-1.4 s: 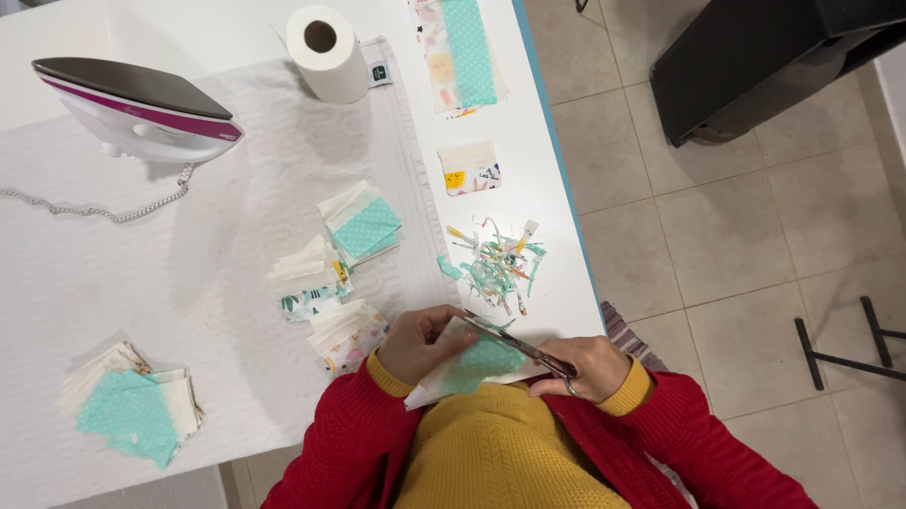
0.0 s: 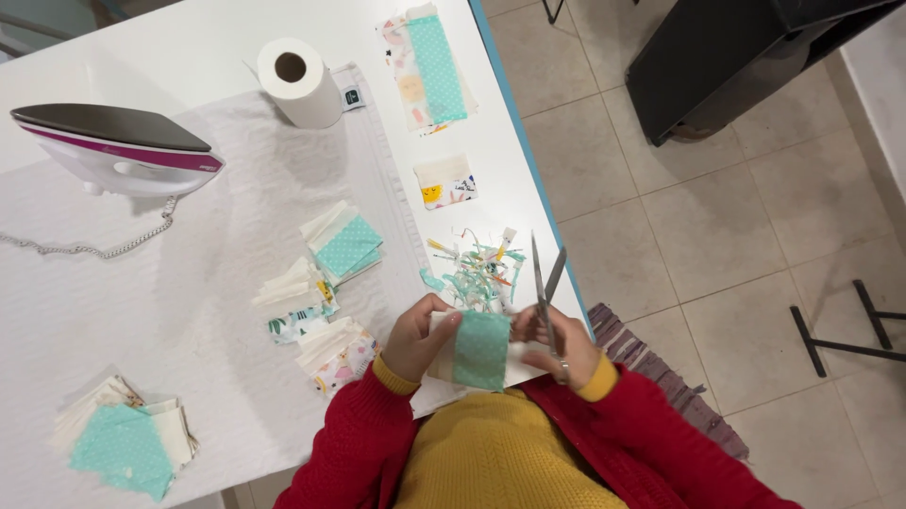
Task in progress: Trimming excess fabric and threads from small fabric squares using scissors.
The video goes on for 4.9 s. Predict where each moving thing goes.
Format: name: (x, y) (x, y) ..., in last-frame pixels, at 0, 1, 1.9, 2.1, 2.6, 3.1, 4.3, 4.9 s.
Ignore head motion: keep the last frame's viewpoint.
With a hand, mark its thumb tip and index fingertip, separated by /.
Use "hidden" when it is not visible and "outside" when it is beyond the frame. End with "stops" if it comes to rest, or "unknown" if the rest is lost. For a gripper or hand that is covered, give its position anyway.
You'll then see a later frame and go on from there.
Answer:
metal scissors: (545, 305) (500, 382) (506, 369) (503, 362) (504, 353) (501, 337) (543, 288) (498, 298)
mint dotted and cream fabric square: (473, 349) (423, 336) (429, 335) (440, 336) (448, 336) (458, 334) (345, 239) (345, 239)
mint dotted and cream fabric square: (134, 445) (134, 445) (134, 445) (134, 445) (134, 445) (134, 445) (89, 453) (305, 349)
left hand: (455, 317)/(455, 321) (404, 322)/(412, 312) (415, 317)/(429, 306) (424, 320)/(439, 315) (430, 317)/(446, 315) (446, 318)/(462, 318) (158, 419)/(166, 394) (315, 332)/(311, 309)
right hand: (516, 360)/(519, 337) (489, 435)/(496, 397) (500, 422)/(512, 396) (492, 413)/(505, 385) (494, 395)/(509, 384) (490, 381)/(506, 370) (564, 290)/(537, 313) (481, 326)/(480, 311)

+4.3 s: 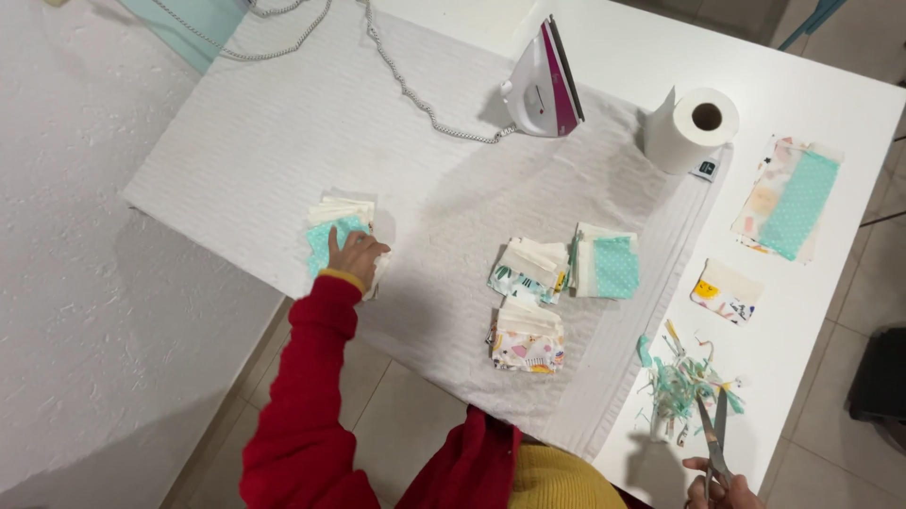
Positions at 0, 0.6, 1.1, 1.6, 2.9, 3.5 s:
metal scissors: (715, 452) (702, 429) (768, 442) (683, 507) (663, 493) (674, 489)
mint dotted and cream fabric square: (341, 252) (586, 334) (705, 451) (705, 415) (730, 419) (734, 432)
left hand: (366, 264)/(383, 253) (544, 315)/(551, 296) (616, 416)/(638, 405) (626, 369)/(635, 384) (637, 366)/(658, 374) (642, 379)/(664, 387)
right hand: (737, 475)/(688, 466) (667, 436)/(668, 422) (689, 448)/(729, 450) outside outside outside

